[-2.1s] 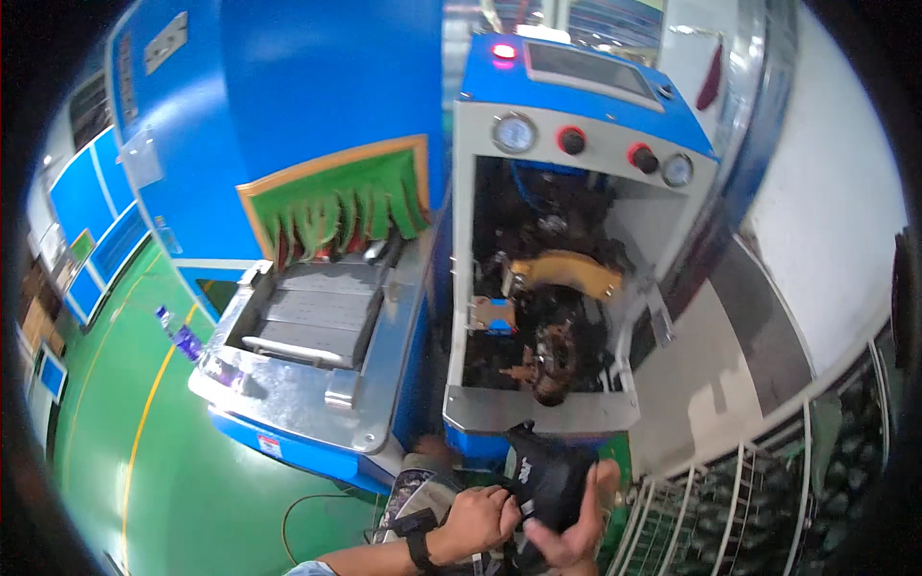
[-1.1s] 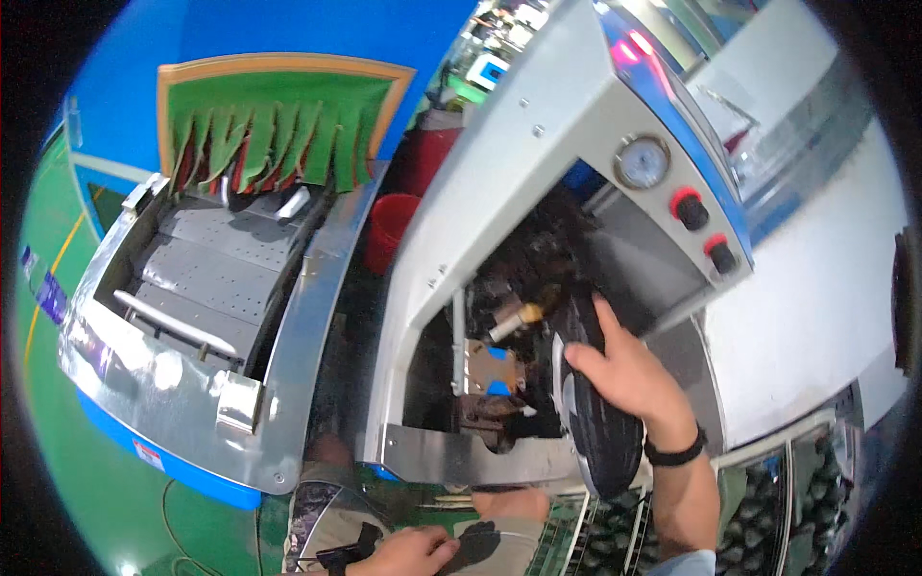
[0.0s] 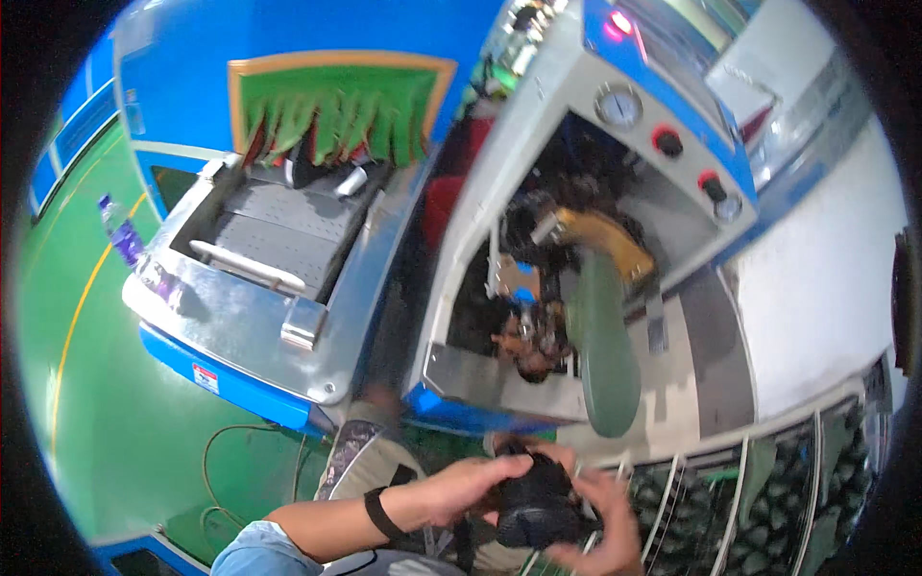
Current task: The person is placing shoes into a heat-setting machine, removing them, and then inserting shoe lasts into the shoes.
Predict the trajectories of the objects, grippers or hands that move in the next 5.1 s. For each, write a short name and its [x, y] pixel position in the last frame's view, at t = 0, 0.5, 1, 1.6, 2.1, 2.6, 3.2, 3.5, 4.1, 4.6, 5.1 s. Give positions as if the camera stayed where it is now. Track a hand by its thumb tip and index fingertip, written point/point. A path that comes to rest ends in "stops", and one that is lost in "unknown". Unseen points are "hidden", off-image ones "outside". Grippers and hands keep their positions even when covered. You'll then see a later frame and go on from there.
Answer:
black and white sneaker: [540, 504] [443, 488] [435, 475] [298, 373] [202, 267] hidden hidden hidden [198, 275] stops
green shoe last: [605, 346] [610, 385] [616, 556] hidden hidden hidden hidden hidden hidden hidden hidden
black and white sneaker: [301, 167] [301, 167] [301, 167] [301, 167] [301, 167] [340, 230] [407, 329] [429, 488] [618, 455] [636, 316] [613, 320]
green shoe last: hidden hidden hidden hidden hidden hidden hidden hidden [549, 439] [539, 432] [529, 425]
left hand: [520, 451]/[533, 481] [442, 464]/[446, 458] [429, 459]/[430, 444] [243, 352]/[234, 317] [219, 244]/[208, 222] [289, 172]/[278, 156] [397, 515]/[389, 463] [420, 489]/[428, 479] [505, 549]/[502, 550] [529, 375]/[531, 391] [531, 384]/[536, 398]
right hand: [567, 535]/[608, 467] [601, 469]/[625, 416] [603, 556]/[626, 560] [632, 548]/[649, 544] [578, 497]/[576, 495] [564, 493]/[566, 491] [474, 450]/[585, 426] [510, 518]/[518, 451] [613, 471]/[594, 430] [637, 304]/[654, 258] [606, 316]/[639, 254]

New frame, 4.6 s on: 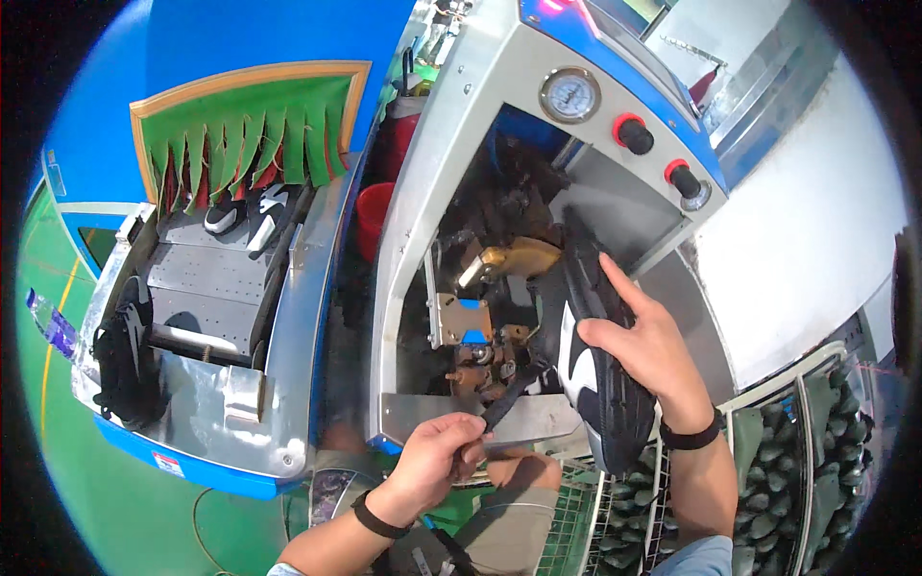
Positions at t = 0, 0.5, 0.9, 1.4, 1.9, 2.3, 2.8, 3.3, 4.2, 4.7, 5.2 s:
black and white sneaker: [127, 357] [127, 357] [127, 357] [127, 357] [127, 357] [127, 357] [127, 357] [127, 357] [127, 357] [127, 357] [159, 349]
black and white sneaker: [594, 353] [565, 362] [513, 508] [612, 475] [585, 348] [551, 342] [583, 356] outside [434, 515] [319, 528] [126, 342]
green shoe last: [500, 477] [490, 468] [482, 462] [558, 432] [553, 383] [547, 340] [539, 287] [539, 287] [612, 568] hidden hidden
left hand: [478, 421]/[484, 437] [483, 428]/[491, 440] [487, 478]/[474, 465] [502, 511]/[509, 512] [518, 396]/[537, 411] [493, 399]/[509, 400] [533, 474]/[537, 482] [514, 498]/[537, 504] [402, 509]/[399, 492] [259, 543]/[257, 526] [151, 396]/[132, 396]
right hand: [593, 329]/[608, 266] [558, 345]/[588, 263] [535, 493]/[533, 449] [606, 468]/[597, 411] [582, 338]/[600, 261] [548, 303]/[571, 245] [586, 326]/[637, 257] outside/[563, 520] [585, 564]/[608, 568] [624, 572]/[627, 571] [575, 491]/[577, 481]

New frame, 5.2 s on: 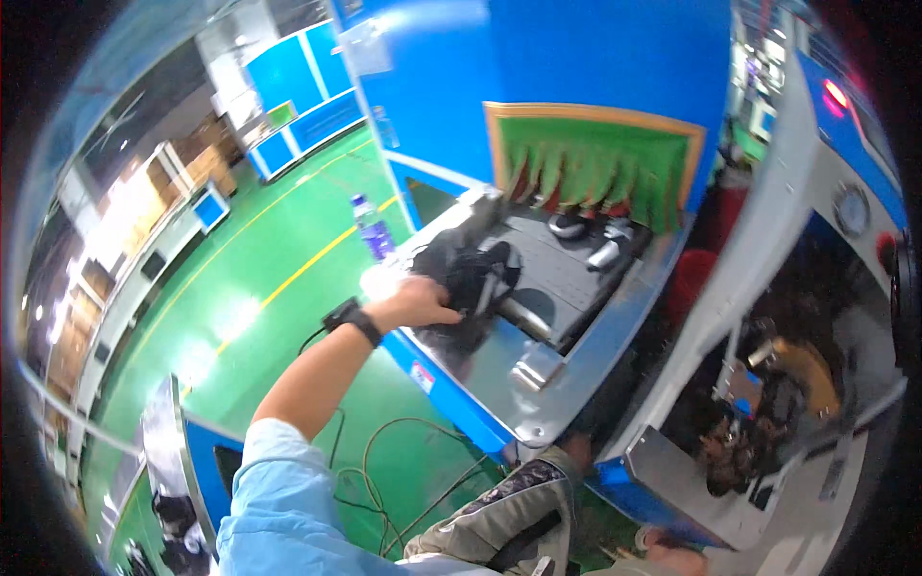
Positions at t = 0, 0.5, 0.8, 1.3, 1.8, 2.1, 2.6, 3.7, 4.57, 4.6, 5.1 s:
black and white sneaker: [473, 295] [229, 444] [122, 517] hidden hidden hidden hidden hidden hidden hidden hidden
black and white sneaker: [449, 274] [214, 453] [121, 520] hidden hidden hidden hidden hidden hidden hidden hidden
black and white sneaker: [611, 245] [611, 245] [611, 245] [611, 245] [609, 244] [560, 291] [656, 552] [804, 446] [789, 513] [769, 534] outside
green shoe last: hidden hidden hidden hidden hidden [537, 240] [657, 513] hidden [802, 424] [802, 424] [781, 467]
left hand: [455, 319]/[434, 310] [213, 486]/[202, 484] [112, 520]/[106, 521] [472, 287]/[476, 270] [608, 238]/[603, 239] [525, 321]/[528, 302] [618, 552]/[617, 542] [634, 558]/[618, 561] outside [652, 574]/[653, 574] [611, 564]/[609, 565]
right hand: outside [682, 535]/[689, 527] [665, 522]/[673, 509] [666, 575]/[669, 570] [678, 562]/[681, 557] [651, 562]/[660, 552] outside/[690, 549] [800, 417]/[835, 366] [752, 548]/[827, 511] [734, 561]/[800, 536] [769, 512]/[775, 469]

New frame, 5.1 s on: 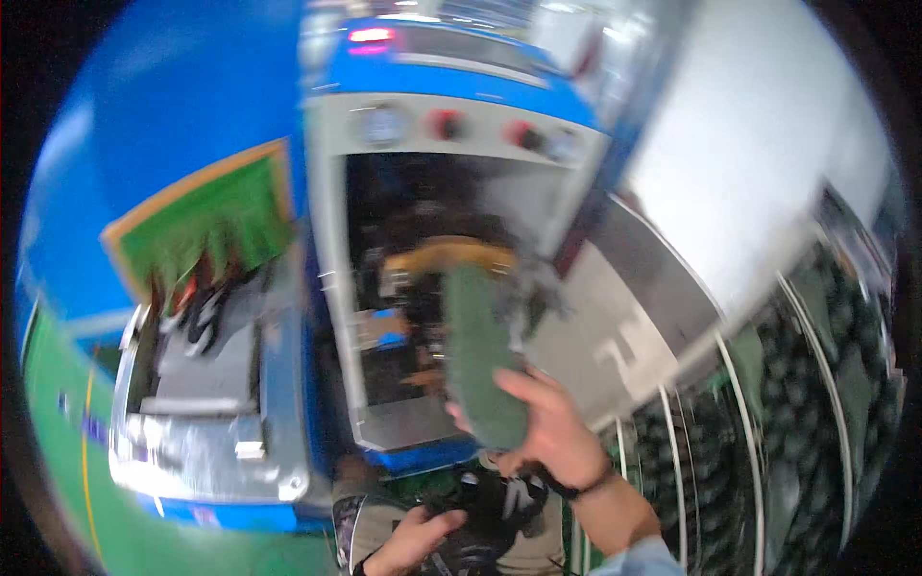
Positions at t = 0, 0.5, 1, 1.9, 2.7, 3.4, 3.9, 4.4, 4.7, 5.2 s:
black and white sneaker: [483, 518] [457, 502] [480, 516] [162, 401] [157, 413] [157, 413] [157, 413] [157, 413] [157, 413] hidden
green shoe last: [481, 353] [616, 491] [687, 544] hidden hidden hidden hidden hidden hidden hidden
black and white sneaker: [211, 308] [211, 308] [211, 308] [211, 308] [289, 405] [557, 430] [532, 324] [518, 316] [528, 324] [470, 508]
green shoe last: hidden hidden hidden hidden [249, 385] [514, 398] [505, 367] [496, 334] [490, 313] [490, 313]
left hand: [463, 517]/[469, 516] [396, 493]/[410, 492] [418, 532]/[417, 508] [162, 379]/[151, 373] [284, 441]/[269, 415] [528, 544]/[521, 551] [458, 408]/[465, 416] [471, 416]/[482, 425] [499, 453]/[506, 458] [450, 488]/[466, 493]
right hand: [507, 387]/[486, 355] [595, 542]/[627, 503] [667, 551]/[687, 547] [602, 485]/[607, 480] [482, 481]/[482, 432] [569, 427]/[573, 372] [488, 313]/[492, 243] [485, 292]/[504, 222] [508, 318]/[541, 244] [535, 530]/[549, 452]

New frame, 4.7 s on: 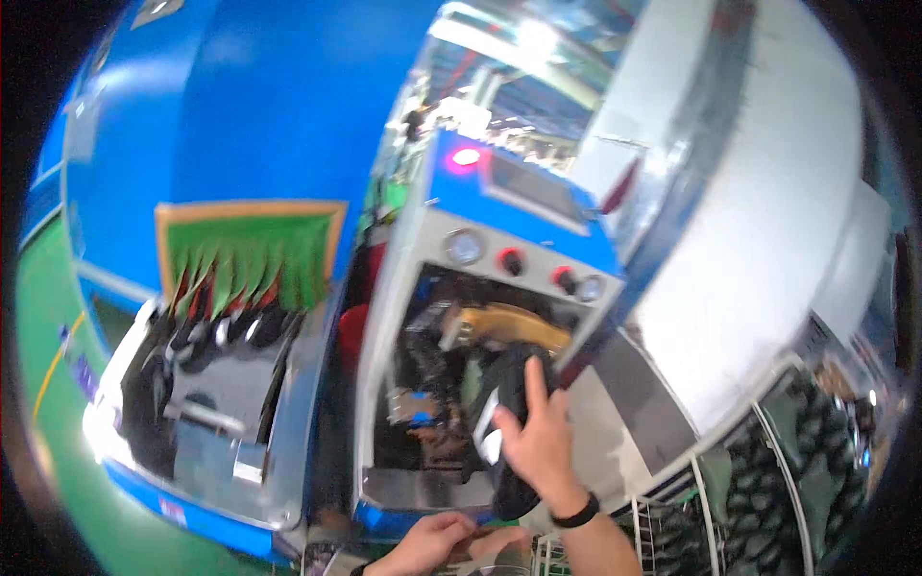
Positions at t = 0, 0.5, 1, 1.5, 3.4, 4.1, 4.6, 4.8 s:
black and white sneaker: [511, 425] [445, 570] [426, 571] [462, 575] hidden hidden hidden hidden
green shoe last: [475, 386] [475, 386] [510, 482] outside hidden hidden hidden hidden
left hand: [468, 526]/[473, 532] [420, 549]/[430, 558] [386, 561]/[393, 551] outside/[412, 572] unknown
right hand: [497, 417]/[535, 363] outside/[516, 526] [512, 556]/[541, 506] outside [476, 509]/[475, 504] [494, 559]/[497, 552] [492, 541]/[494, 536] [491, 545]/[492, 543]

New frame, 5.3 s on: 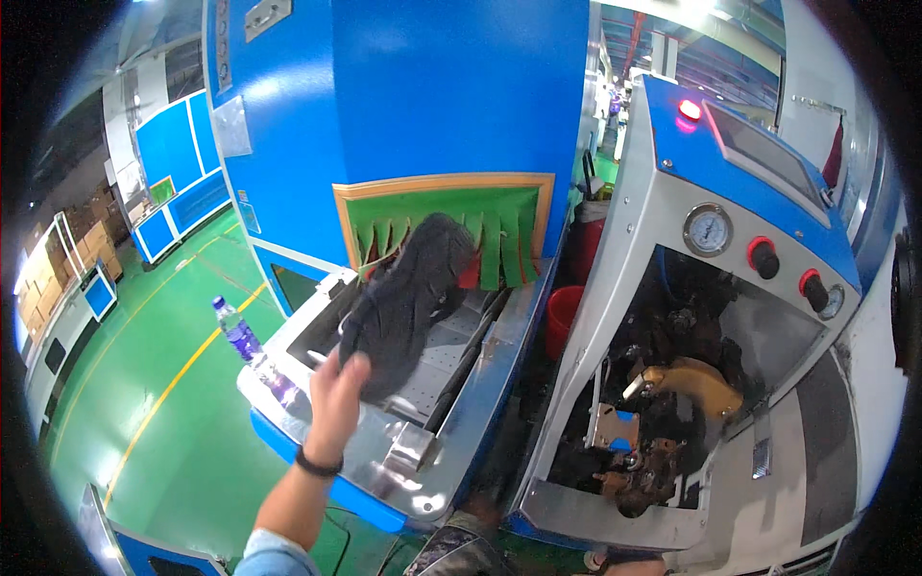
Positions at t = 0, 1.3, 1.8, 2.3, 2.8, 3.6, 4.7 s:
black and white sneaker: [405, 307] outside [706, 545] [726, 462] [695, 508] [683, 559] [712, 458]
left hand: [361, 360]/[365, 351] outside outside outside [576, 570]/[566, 565] outside/[593, 575] outside
right hand: outside outside [733, 563]/[773, 488] [713, 427]/[737, 366] [689, 510]/[734, 439] [694, 570]/[736, 500] [698, 437]/[752, 366]

